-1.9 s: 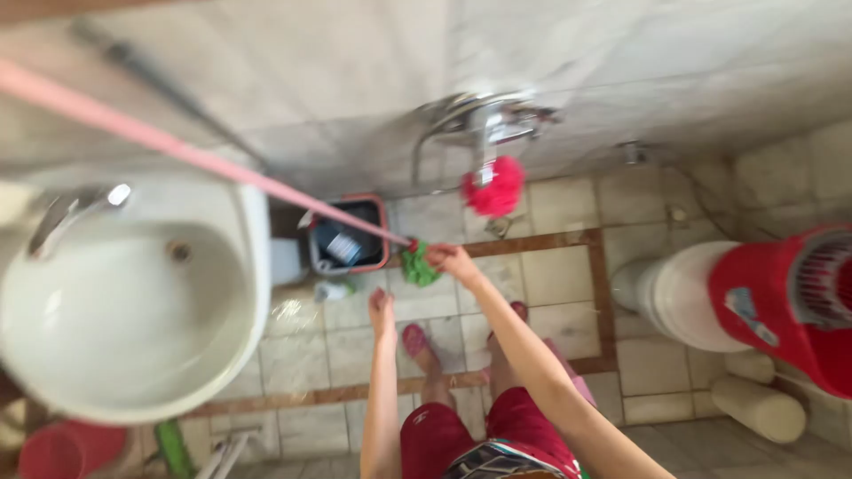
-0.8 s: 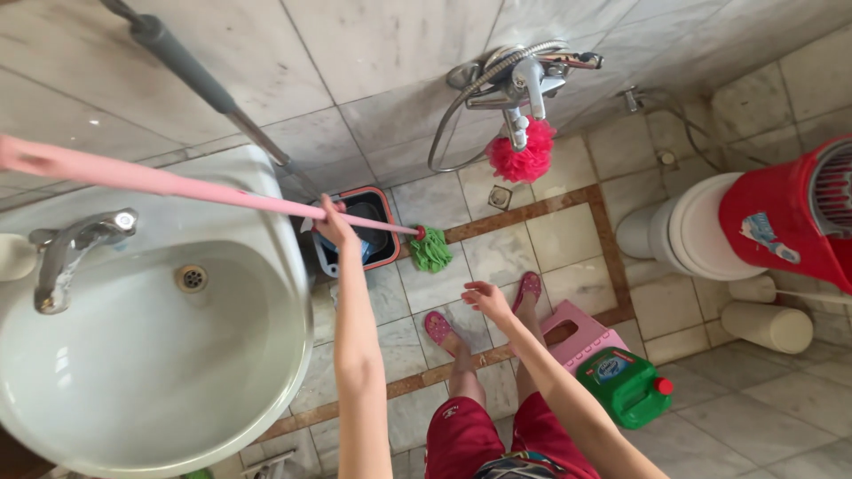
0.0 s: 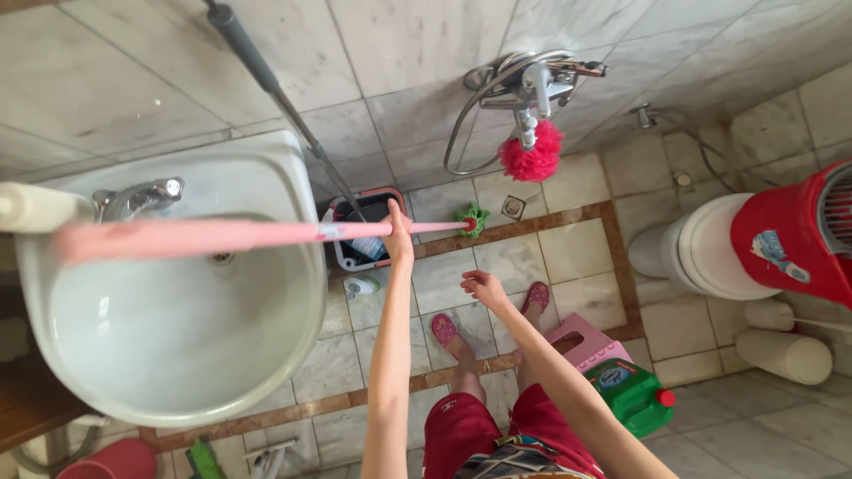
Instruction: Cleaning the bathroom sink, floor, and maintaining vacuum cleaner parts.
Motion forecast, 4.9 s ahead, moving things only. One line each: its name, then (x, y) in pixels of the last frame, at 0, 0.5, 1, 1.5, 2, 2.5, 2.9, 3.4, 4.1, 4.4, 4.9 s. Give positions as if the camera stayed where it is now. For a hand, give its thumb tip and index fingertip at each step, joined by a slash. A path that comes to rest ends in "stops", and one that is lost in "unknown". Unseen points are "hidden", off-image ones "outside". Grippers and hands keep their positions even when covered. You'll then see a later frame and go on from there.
pink-handled mop with green head: (333, 232) (314, 215) (316, 181) (331, 189) stops
metal shower hose: (469, 106) (469, 106) (496, 82) (612, 47) (554, 192) (485, 216) (464, 236) (488, 250) (535, 304) (531, 237) (519, 261)
chrome shower faucet lever: (539, 88) (539, 88) (539, 88) (539, 88) (539, 88) (536, 62) (544, 55) (558, 84) (558, 84) (563, 101) (544, 90)
left hand: (386, 202)/(399, 228) (360, 204)/(364, 211) (380, 203)/(367, 212) (483, 167)/(475, 158) (550, 209)/(556, 219) (500, 246)/(498, 248) (491, 257)/(488, 261) (500, 271)/(497, 279) (527, 258)/(518, 250) (565, 118)/(557, 78) (554, 106)/(546, 72)
right hand: (467, 280)/(462, 276) (514, 202)/(508, 196) (568, 43)/(564, 50) (574, 73)/(565, 94) (562, 277)/(569, 280) (540, 85)/(547, 41) (539, 74)/(553, 35) (560, 90)/(581, 70) (528, 264)/(528, 280) (531, 265)/(531, 278) (532, 269)/(535, 284)

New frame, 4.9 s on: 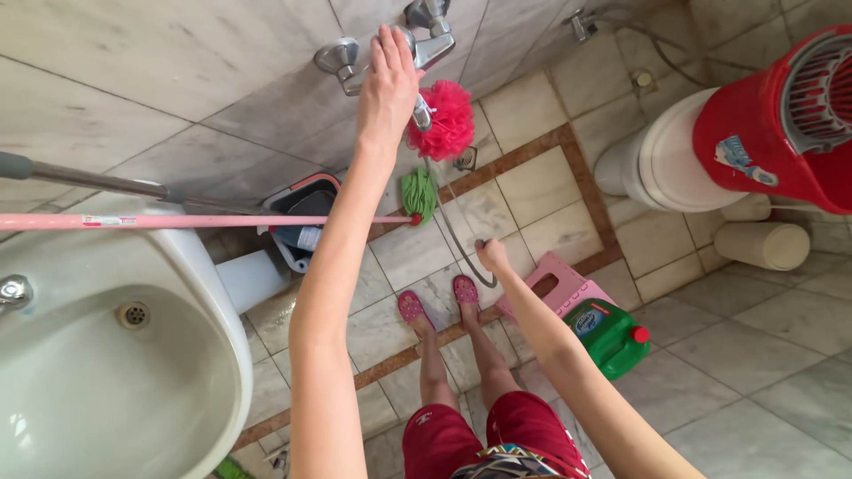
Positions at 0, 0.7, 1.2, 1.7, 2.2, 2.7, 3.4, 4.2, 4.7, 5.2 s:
pink-handled mop with green head: (226, 221) (226, 221) (226, 221) (249, 220) (264, 270) (298, 322) (379, 319) (388, 324) stops
metal shower hose: (455, 239) (456, 228) (443, 233) (440, 236) (444, 236) (437, 242) (446, 227) (431, 221) (437, 216) (427, 223)
chrome shower faucet lever: (399, 53) (400, 52) (423, 86) stops
left hand: (420, 70)/(393, 29) (393, 57)/(387, 38) (313, 208)/(303, 188) (317, 226)/(311, 211) (329, 247)/(329, 249) (354, 273)/(344, 284) (382, 317)/(378, 331) (391, 328)/(388, 339) stops
right hand: (475, 240)/(482, 255) (466, 277)/(473, 285) (465, 279)/(471, 287) (462, 286)/(465, 287) (458, 288)/(462, 290) (465, 276)/(469, 285) (452, 288)/(461, 294) (450, 280)/(459, 285) (447, 284)/(455, 289) (440, 284)/(448, 291)

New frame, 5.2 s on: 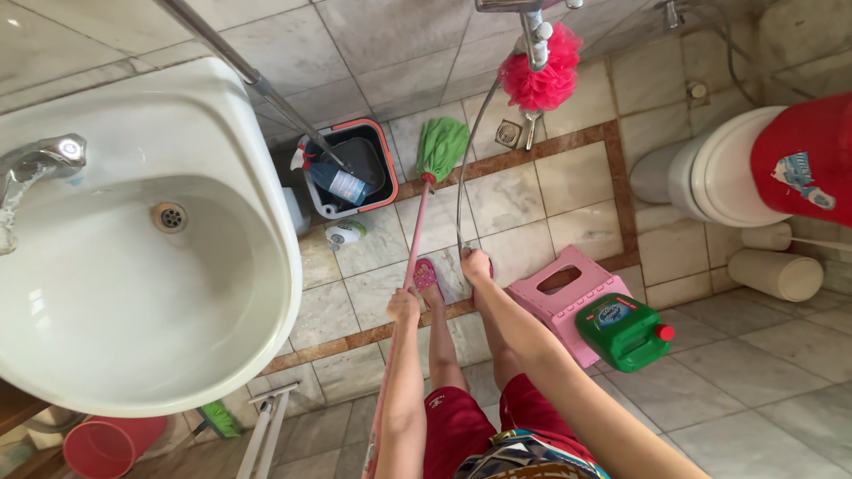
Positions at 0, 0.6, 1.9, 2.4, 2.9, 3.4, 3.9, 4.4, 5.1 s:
left hand: (411, 284)/(403, 294) (415, 286)/(406, 296) (416, 286)/(403, 292) (417, 288)/(404, 294) (417, 287)/(404, 296) (414, 292)/(400, 292) (404, 281)/(398, 290) (404, 262)/(395, 285) (415, 280)/(407, 299)

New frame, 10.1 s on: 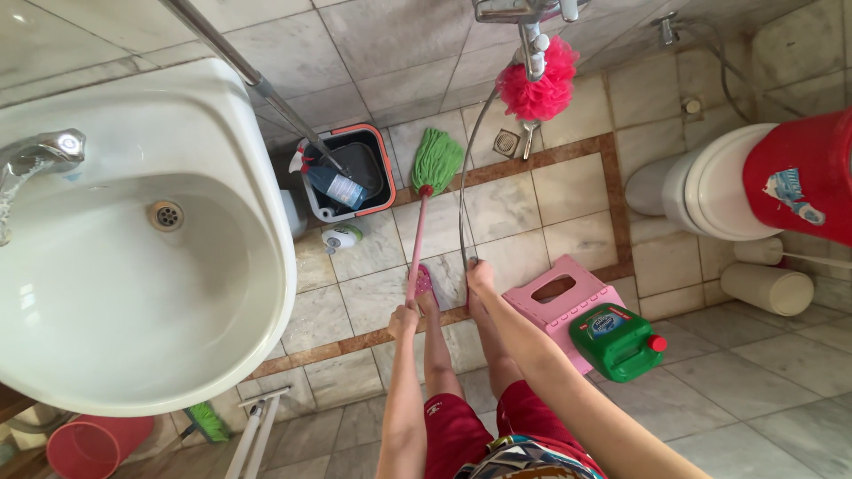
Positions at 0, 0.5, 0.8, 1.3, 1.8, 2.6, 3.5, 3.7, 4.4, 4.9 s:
pink-handled mop with green head: (411, 282) (413, 281) (414, 280) (415, 280) (411, 277) (329, 258) (231, 206) (243, 204) (207, 157) (188, 186)
metal shower hose: (462, 189) (462, 188) (459, 186) (462, 187) (464, 186) (462, 176) (466, 169) (458, 167) (470, 175) (464, 163)
left hand: (412, 296)/(407, 310) (413, 295)/(408, 311) (413, 295)/(407, 310) (414, 295)/(409, 309) (414, 292)/(407, 306) (386, 207)/(380, 211) (314, 185)/(308, 175) (325, 184)/(318, 175) (279, 181)/(279, 166) (274, 194)/(267, 183)
right hand: (469, 258)/(472, 266) (466, 253)/(472, 261) (466, 250)/(470, 257) (462, 258)/(469, 264) (469, 254)/(476, 262) (473, 245)/(479, 251) (442, 234)/(448, 239) (443, 236)/(449, 241) (449, 246)/(456, 250) (435, 240)/(438, 243)

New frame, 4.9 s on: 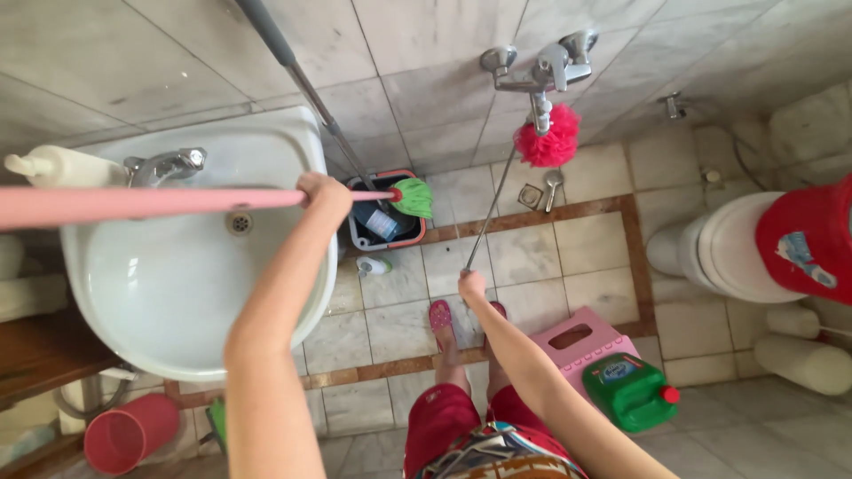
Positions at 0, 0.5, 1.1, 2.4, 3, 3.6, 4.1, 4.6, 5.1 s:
pink-handled mop with green head: (266, 198) (270, 148) (282, 110) (307, 129) stops
metal shower hose: (493, 206) (468, 213) (490, 213) (471, 208) (479, 210) (506, 228) (501, 184) (539, 142) (580, 60)
left hand: (332, 208)/(326, 200) (339, 175)/(334, 174) (339, 148)/(339, 132) (453, 248)/(455, 256) (499, 255)/(501, 257) (517, 274)/(506, 284) (517, 226)/(504, 239) (528, 171)/(512, 184) (533, 128)/(523, 125)
right hand: (461, 273)/(464, 277) (469, 276)/(475, 285) (474, 275)/(480, 284) (451, 279)/(449, 292) (491, 288)/(485, 300) (530, 255)/(523, 252) (590, 115)/(578, 126) (569, 103)/(579, 83) (651, 23)/(656, 16)

